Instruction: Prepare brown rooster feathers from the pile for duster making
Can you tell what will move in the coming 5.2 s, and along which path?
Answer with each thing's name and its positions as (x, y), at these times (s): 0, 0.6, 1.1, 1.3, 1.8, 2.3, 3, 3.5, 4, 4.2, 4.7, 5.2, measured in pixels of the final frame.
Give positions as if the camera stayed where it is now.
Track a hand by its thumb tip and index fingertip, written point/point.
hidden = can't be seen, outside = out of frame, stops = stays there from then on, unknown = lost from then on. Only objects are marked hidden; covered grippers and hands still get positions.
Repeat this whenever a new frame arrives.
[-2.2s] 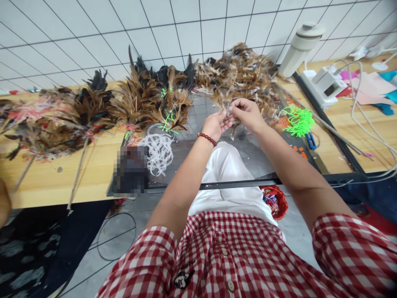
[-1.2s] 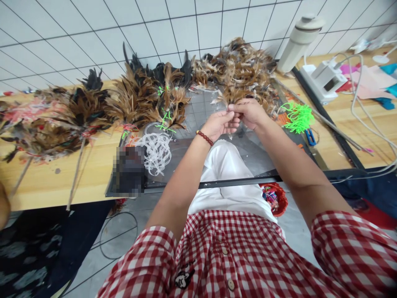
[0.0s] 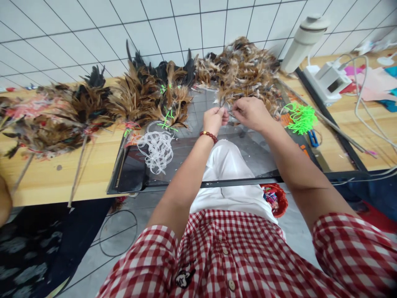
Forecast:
small bunch of brown feathers: (226, 94) (220, 93) (229, 100) (234, 98) (218, 93) (229, 98) (216, 92) (212, 91) (213, 90) (213, 90) (220, 92) (223, 92)
fluffy light brown feather: hidden hidden hidden hidden hidden hidden hidden hidden (266, 93) (255, 98) (242, 96) (237, 99)
left hand: (224, 108)/(227, 112) (219, 107)/(222, 110) (226, 112)/(228, 116) (228, 115)/(229, 121) (217, 108)/(221, 111) (223, 110)/(228, 112) (219, 107)/(222, 111) (218, 103)/(220, 108) (217, 103)/(221, 108) (220, 102)/(223, 107) (230, 103)/(233, 106) (230, 102)/(231, 108)
right hand: (235, 112)/(231, 113) (233, 115)/(231, 112) (233, 115)/(231, 116) (231, 113)/(230, 115) (234, 113)/(234, 112) (232, 111)/(230, 111) (255, 94)/(248, 95) (263, 118)/(270, 120) (263, 108)/(266, 108) (252, 104)/(259, 103) (234, 96)/(240, 102) (229, 104)/(236, 106)

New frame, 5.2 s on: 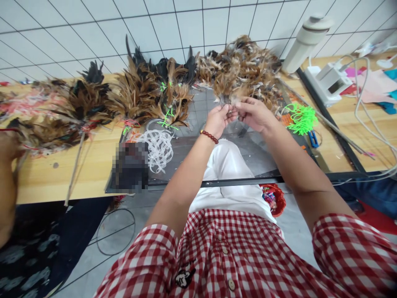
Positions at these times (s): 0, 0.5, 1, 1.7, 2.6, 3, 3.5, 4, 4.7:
small bunch of brown feathers: (224, 91) (225, 91) (225, 95) (229, 94) (226, 95) (225, 92) (210, 91) (227, 91) (229, 93)
left hand: (231, 101)/(232, 107) (232, 103)/(231, 109) (232, 107)/(233, 111) (234, 108)/(233, 114) (232, 108)/(232, 112) (229, 101)/(231, 106) (218, 101)/(222, 101) (229, 104)/(229, 109) (229, 107)/(230, 112)
right hand: (230, 103)/(237, 105) (236, 101)/(244, 105) (231, 102)/(241, 109) (230, 102)/(236, 111) (224, 116)/(232, 102) (230, 106)/(240, 92) (243, 111)/(244, 112) (239, 109)/(238, 111) (234, 113)/(234, 114)

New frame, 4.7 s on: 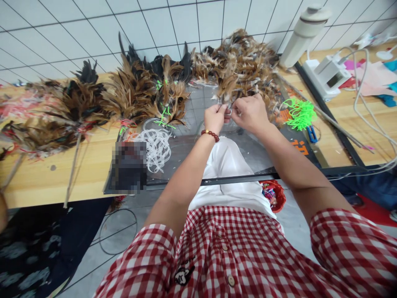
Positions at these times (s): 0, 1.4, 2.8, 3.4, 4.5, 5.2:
small bunch of brown feathers: (226, 89) (230, 97) (215, 87) (220, 87) (232, 105) (224, 106)
left hand: (227, 104)/(228, 109) (226, 109)/(227, 114) (219, 101)/(221, 104) (222, 102)/(224, 106) (226, 90)/(228, 95) (222, 87)/(224, 97)
right hand: (232, 110)/(231, 111) (231, 109)/(230, 110) (220, 91)/(228, 98) (229, 88)/(230, 95) (223, 100)/(229, 106) (224, 103)/(228, 111)

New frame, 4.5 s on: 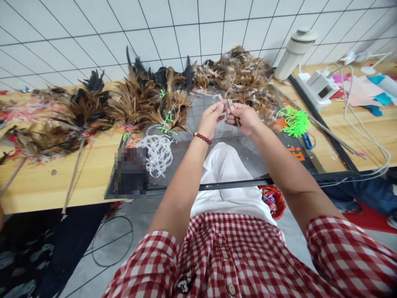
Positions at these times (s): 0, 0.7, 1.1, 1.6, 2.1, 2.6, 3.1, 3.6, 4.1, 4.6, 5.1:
small bunch of brown feathers: (232, 113) (224, 113) (224, 121) (223, 118) (224, 115) (225, 123) (226, 125) (220, 121) (223, 118) (221, 123) (216, 122)
neon green string: hidden hidden hidden hidden hidden hidden hidden (286, 110) (267, 88) (235, 109) (229, 118)
left hand: (226, 99)/(228, 104) (222, 97)/(224, 106) (229, 104)/(227, 112) (225, 102)/(228, 108) (228, 103)/(227, 109) (230, 106)/(228, 113) (234, 112)/(232, 119) (219, 107)/(220, 112) (223, 106)/(224, 111) (222, 110)/(224, 114) (213, 110)/(215, 114)
right hand: (223, 108)/(229, 114) (224, 111)/(227, 119) (228, 114)/(216, 104) (225, 110)/(224, 104) (222, 105)/(229, 111) (223, 104)/(225, 107) (225, 109)/(229, 112) (291, 105)/(287, 101) (260, 86)/(262, 90) (236, 96)/(239, 100) (256, 122)/(254, 123)

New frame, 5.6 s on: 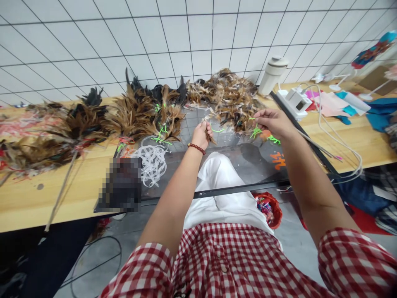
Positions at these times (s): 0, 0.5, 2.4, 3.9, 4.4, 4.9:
small bunch of brown feathers: (209, 133) (224, 127) (204, 133) (205, 131) (200, 130) (207, 131)
neon green string: (220, 130) hidden hidden hidden (204, 124) (211, 128)
left hand: (205, 121)/(207, 125) (223, 122)/(226, 126) (203, 122)/(204, 126) (209, 127)/(208, 132) (199, 127)/(200, 132) (210, 131)/(210, 137)
right hand: (255, 121)/(255, 119) (255, 98)/(254, 102) (204, 121)/(204, 128) (206, 123)/(206, 124) (206, 123)/(210, 128) (206, 122)/(211, 126)

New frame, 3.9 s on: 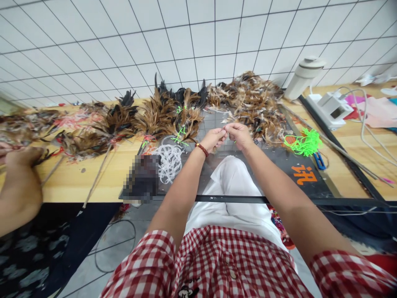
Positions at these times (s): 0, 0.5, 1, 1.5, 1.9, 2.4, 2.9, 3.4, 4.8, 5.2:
neon green string: hidden (221, 127) (228, 132) (225, 129) (223, 126) (229, 134) (221, 128) (217, 124) (217, 124) (219, 129)
left hand: (226, 131)/(225, 136) (216, 130)/(217, 136) (227, 135)/(227, 142) (222, 138)/(223, 142) (221, 127)/(222, 133) (228, 137)/(226, 144) (223, 124)/(221, 131) (221, 125)/(218, 127) (223, 124)/(220, 127) (219, 126)/(218, 126)
right hand: (223, 127)/(224, 128) (224, 127)/(227, 132) (224, 126)/(229, 131) (221, 129)/(226, 134) (223, 128)/(229, 134) (224, 127)/(230, 132) (219, 129)/(227, 135) (218, 131)/(224, 134) (220, 127)/(223, 125) (221, 135)/(219, 137)

